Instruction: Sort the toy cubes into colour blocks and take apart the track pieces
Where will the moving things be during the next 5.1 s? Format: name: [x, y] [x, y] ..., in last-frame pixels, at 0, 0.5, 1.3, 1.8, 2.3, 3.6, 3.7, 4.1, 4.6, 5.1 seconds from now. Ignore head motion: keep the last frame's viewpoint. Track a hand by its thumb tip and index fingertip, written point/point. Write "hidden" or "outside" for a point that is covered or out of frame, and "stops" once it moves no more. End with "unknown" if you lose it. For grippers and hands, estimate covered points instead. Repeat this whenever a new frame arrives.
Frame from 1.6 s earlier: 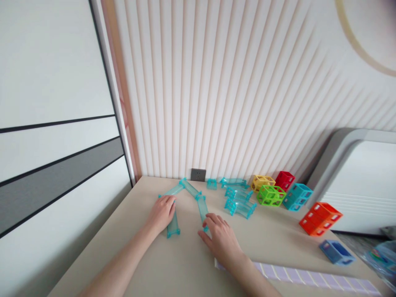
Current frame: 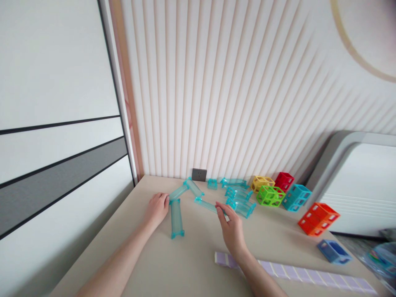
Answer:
straight teal track piece: [208, 205] [200, 211] [198, 213] stops
straight teal track piece: [176, 218] [180, 225] [191, 225] [194, 221] [197, 223] [197, 219] stops
left hand: [167, 197]/[170, 198] [175, 202]/[178, 199] [185, 217]/[187, 204] [187, 220]/[186, 207] [185, 219]/[188, 206] [186, 216]/[188, 206] [186, 216]/[188, 204] [187, 218]/[190, 205] [185, 215]/[188, 206] [184, 218]/[188, 204]
right hand: [218, 207]/[214, 205] [210, 214]/[207, 212] [204, 222]/[201, 214] [206, 225]/[201, 212] [211, 228]/[204, 210] [211, 226]/[203, 213] [211, 226]/[203, 213] [216, 222]/[206, 212] [215, 222]/[206, 211] [214, 225]/[210, 206]

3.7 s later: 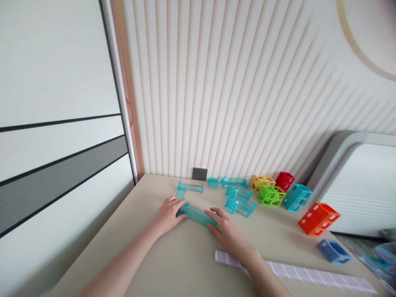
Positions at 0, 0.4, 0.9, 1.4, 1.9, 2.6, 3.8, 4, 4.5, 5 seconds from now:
straight teal track piece: [199, 214] [201, 214] [201, 213] [201, 214] [201, 214] [202, 214] [201, 216] [200, 215] [208, 200] [209, 201]
straight teal track piece: [197, 218] [200, 217] [201, 218] [200, 218] [200, 217] [201, 218] [200, 219] [200, 219] [208, 204] [208, 204]
straight teal track piece: [180, 196] [180, 196] [180, 196] [180, 196] [180, 196] [180, 196] [180, 196] [180, 196] [184, 203] [197, 215]
left hand: [187, 214]/[189, 203] [188, 217]/[190, 204] [186, 214]/[189, 205] [184, 217]/[188, 203] [184, 218]/[188, 202] [185, 219]/[188, 204] [184, 220]/[187, 203] [186, 220]/[188, 204] [177, 208]/[183, 201] [182, 209]/[191, 199]
right hand: [212, 225]/[204, 212] [216, 221]/[206, 211] [216, 220]/[206, 210] [215, 224]/[211, 205] [215, 225]/[213, 204] [216, 227]/[214, 213] [215, 228]/[213, 215] [215, 226]/[213, 215] [219, 213]/[221, 206] [219, 213]/[222, 206]

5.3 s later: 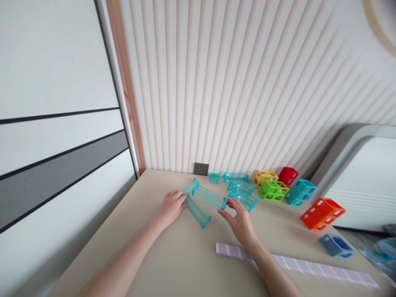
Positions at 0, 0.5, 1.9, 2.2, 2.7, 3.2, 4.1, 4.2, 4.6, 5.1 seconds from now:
straight teal track piece: [210, 196] [208, 196] [205, 205] stops
straight teal track piece: [209, 199] [208, 200] [204, 209] stops
straight teal track piece: [188, 188] [173, 188] stops
left hand: [184, 204]/[189, 196] [187, 209]/[188, 201] [188, 210]/[191, 192] [187, 210]/[191, 192] [186, 213]/[190, 195] [186, 213]/[190, 196] [188, 213]/[189, 204] [188, 214]/[189, 204] [187, 208]/[190, 198] [188, 209]/[189, 200]
right hand: [220, 208]/[223, 200] [219, 209]/[221, 202] [218, 215]/[216, 206] [218, 216]/[217, 206] [219, 220]/[219, 212] [220, 220]/[219, 213] [220, 222]/[218, 212] [220, 222]/[218, 212] [220, 217]/[218, 202] [220, 217]/[218, 203]

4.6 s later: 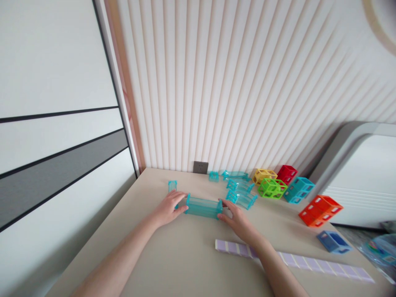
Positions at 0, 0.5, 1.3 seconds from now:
left hand: [187, 206]/[189, 196] [187, 206]/[189, 198] [175, 193]/[178, 189]

